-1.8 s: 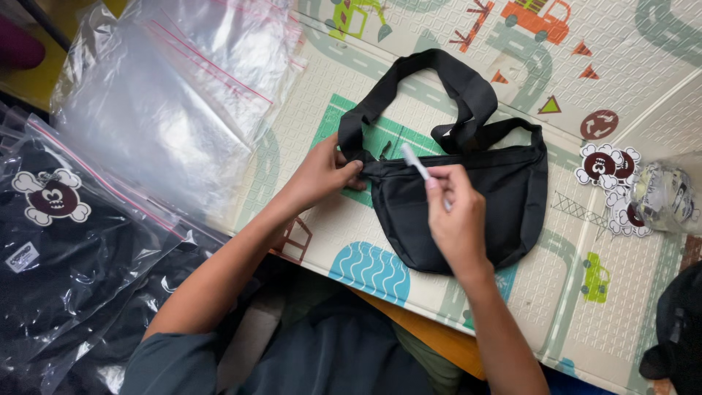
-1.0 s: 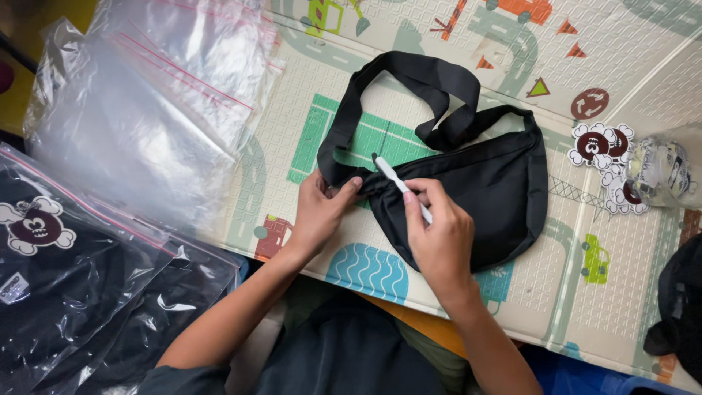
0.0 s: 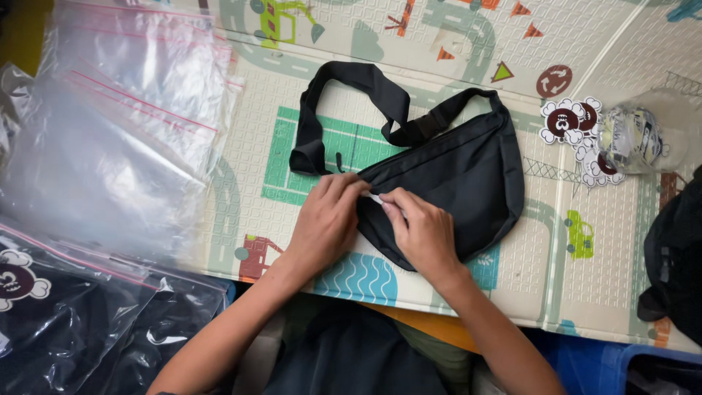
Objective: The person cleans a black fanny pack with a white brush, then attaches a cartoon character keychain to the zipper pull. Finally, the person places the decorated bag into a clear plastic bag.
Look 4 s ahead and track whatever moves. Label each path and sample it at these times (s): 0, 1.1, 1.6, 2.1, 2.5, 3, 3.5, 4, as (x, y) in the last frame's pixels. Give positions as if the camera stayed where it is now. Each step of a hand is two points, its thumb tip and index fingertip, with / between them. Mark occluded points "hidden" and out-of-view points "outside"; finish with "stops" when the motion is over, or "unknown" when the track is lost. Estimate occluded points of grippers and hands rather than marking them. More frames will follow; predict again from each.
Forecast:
black fanny pack: (448, 189) (439, 198) (427, 197) (432, 187) stops
white toothbrush: (386, 204) (483, 145) (450, 172) (386, 201) (381, 180) (442, 145) (401, 215) (371, 182)
left hand: (348, 204)/(365, 184) (368, 199)/(373, 175) (349, 197)/(352, 188) (343, 195)/(345, 194) (344, 190)/(343, 191) (340, 193)/(344, 188) (329, 182)/(344, 173) (341, 167)/(346, 173)
right hand: (398, 198)/(397, 195) (534, 127)/(544, 126) (395, 217)/(401, 215) (398, 195)/(401, 195) (415, 158)/(422, 162) (422, 170)/(427, 170) (412, 215)/(411, 215) (380, 201)/(383, 203)

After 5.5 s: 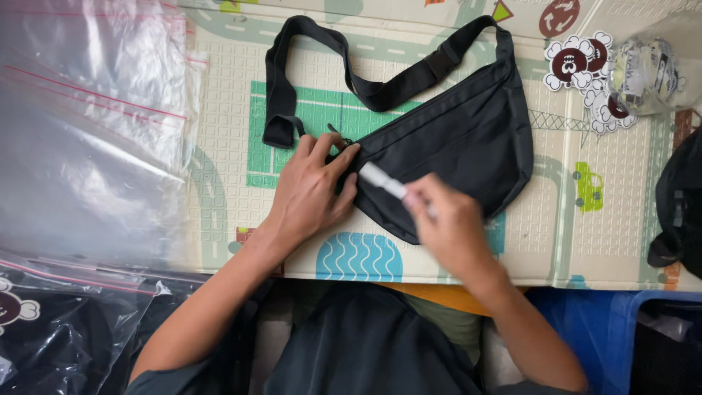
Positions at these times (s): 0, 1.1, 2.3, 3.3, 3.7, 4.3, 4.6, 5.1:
black fanny pack: (450, 154) (451, 168) (448, 163) (453, 160) (457, 150) (449, 144) (394, 153) (396, 148)
white toothbrush: (401, 192) (549, 95) (547, 138) (492, 228) (513, 208) (500, 160) (549, 143) (468, 206)
left hand: (348, 184)/(354, 151) (378, 202)/(360, 145) (385, 220)/(390, 212) (407, 219)/(401, 205) (424, 240)/(429, 225) (375, 214)/(374, 214) (336, 206)/(356, 176) (429, 213)/(425, 207)
right hand: (403, 211)/(402, 208) (515, 118)/(518, 115) (517, 159)/(519, 157) (459, 259)/(455, 257) (500, 220)/(502, 217) (514, 156)/(514, 155) (512, 181)/(509, 172) (508, 173)/(508, 167)

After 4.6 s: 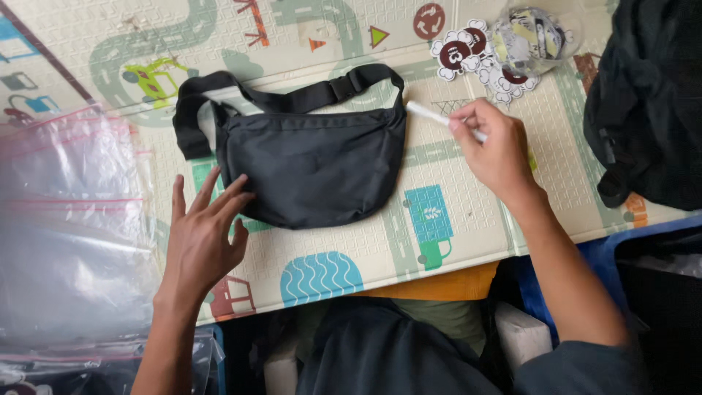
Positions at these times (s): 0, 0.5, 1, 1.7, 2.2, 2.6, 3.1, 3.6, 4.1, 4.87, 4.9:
black fanny pack: (313, 165) (316, 160) (313, 154) (325, 147) (350, 142) (361, 125) (361, 129) (363, 132) (375, 133) (388, 131) (392, 135)
white toothbrush: (449, 122) (402, 196) (438, 118) (410, 195) (436, 196) (449, 144) (390, 185) (410, 183) (456, 183) (434, 139) (430, 150)
left hand: (272, 223)/(282, 192) (363, 211)/(358, 206) (352, 200)/(347, 204) (365, 157)/(366, 158) (352, 220)/(345, 182) (354, 147)/(359, 156) (352, 149)/(359, 157) (358, 154)/(366, 158) (290, 186)/(315, 156) (337, 171)/(347, 167) (339, 174)/(349, 166)
right hand: (429, 164)/(423, 156) (427, 158)/(426, 152) (427, 134)/(426, 132) (441, 177)/(437, 175) (449, 186)/(444, 186) (422, 165)/(419, 162) (414, 176)/(414, 171) (457, 150)/(454, 147) (430, 216)/(430, 216) (400, 173)/(397, 174) (384, 185)/(383, 185)

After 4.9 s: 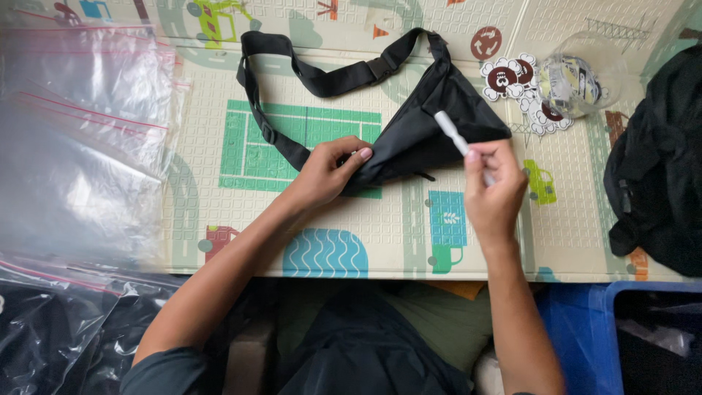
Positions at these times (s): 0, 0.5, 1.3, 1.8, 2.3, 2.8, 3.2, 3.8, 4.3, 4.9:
black fanny pack: (430, 129) (444, 146) (445, 82) (406, 167) (368, 193) (373, 190) (371, 181) (360, 181) (364, 183) (369, 182)
white toothbrush: (465, 149) (523, 153) (511, 151) (503, 150) (510, 153) stops
left hand: (370, 157)/(381, 152) (374, 191)/(370, 173) (336, 131)/(312, 88) (340, 143)/(318, 145) (307, 97)/(290, 96) (242, 64)/(224, 57) (160, 60)/(164, 38) (146, 57)/(149, 54) (342, 78)/(347, 62) (391, 101)/(401, 96)
right hand: (413, 176)/(411, 177) (523, 161)/(524, 159) (465, 179)/(455, 173) (444, 154)/(460, 124) (380, 114)/(385, 94) (435, 85)/(435, 73) (454, 68)/(456, 59) (456, 88)/(454, 80) (429, 81)/(424, 80) (419, 117)/(417, 100)

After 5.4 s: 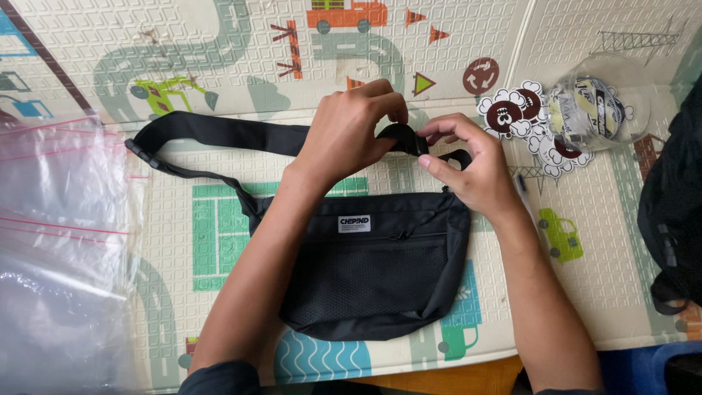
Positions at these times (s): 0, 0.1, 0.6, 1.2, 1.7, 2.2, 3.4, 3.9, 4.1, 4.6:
black fanny pack: (367, 263) (367, 264) (368, 263) (372, 265) (351, 262) (355, 250) (357, 247) (358, 243) (360, 244) (349, 252)
left hand: (390, 134)/(398, 117) (391, 124)/(398, 115) (393, 126)/(400, 124) (347, 80)/(353, 75) (169, 108)/(130, 71) (124, 142)/(113, 123) (132, 160)/(140, 141) (158, 139)/(123, 132) (245, 138)/(237, 124) (281, 174)/(293, 172)
right hand: (417, 159)/(423, 128) (416, 159)/(420, 126) (412, 158)/(418, 130) (439, 168)/(441, 139) (430, 159)/(425, 141) (465, 116)/(468, 127) (391, 190)/(396, 170) (312, 162)/(306, 145) (329, 145)/(326, 141) (304, 154)/(300, 157)

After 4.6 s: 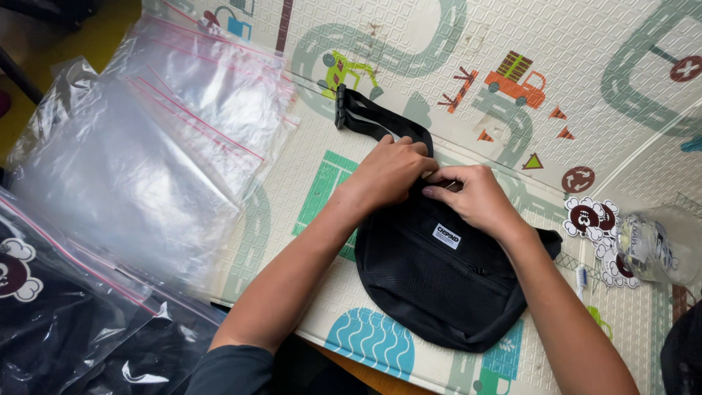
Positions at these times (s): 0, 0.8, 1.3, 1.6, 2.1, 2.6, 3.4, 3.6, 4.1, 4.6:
black fanny pack: (439, 267) (446, 268) (443, 268) (439, 270) (442, 273) (443, 278) (469, 283) (460, 287) (453, 292) (439, 262)
left hand: (408, 177)/(418, 181) (409, 183)/(405, 168) (411, 173)/(411, 166) (419, 165)/(420, 161) (441, 192)/(437, 182) (450, 225)/(454, 218) (497, 234)/(498, 229) (501, 231)/(500, 228) (478, 229)/(464, 199) (429, 194)/(412, 182)
right hand: (447, 172)/(440, 172) (491, 202)/(491, 197) (489, 229)/(502, 221) (493, 229)/(499, 235) (501, 234)/(501, 212) (494, 224)/(505, 191) (492, 253)/(498, 247) (470, 270)/(465, 262) (470, 260)/(452, 259) (509, 253)/(499, 241)

